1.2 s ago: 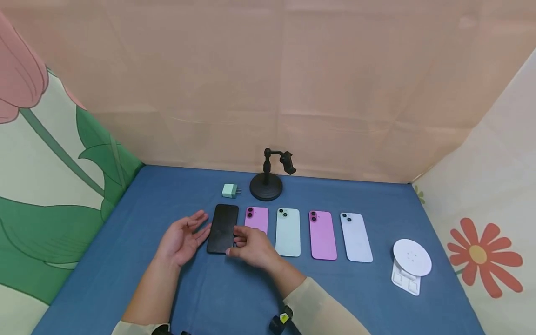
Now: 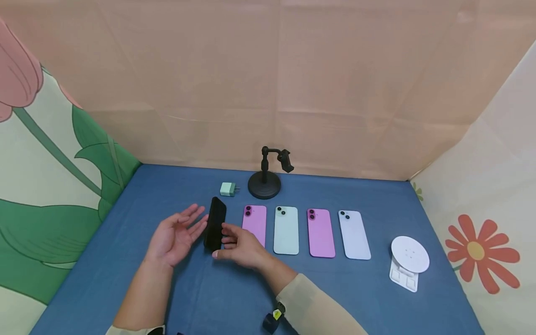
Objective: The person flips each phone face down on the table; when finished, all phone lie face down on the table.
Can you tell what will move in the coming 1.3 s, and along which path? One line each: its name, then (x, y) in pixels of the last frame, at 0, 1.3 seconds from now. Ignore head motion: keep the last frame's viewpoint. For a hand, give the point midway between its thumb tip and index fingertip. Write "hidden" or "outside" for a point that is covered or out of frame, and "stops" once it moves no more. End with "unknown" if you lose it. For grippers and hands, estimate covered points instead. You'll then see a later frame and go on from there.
black smartphone: (215, 224) (230, 225)
left hand: (190, 209) (208, 216)
right hand: (214, 238) (228, 229)

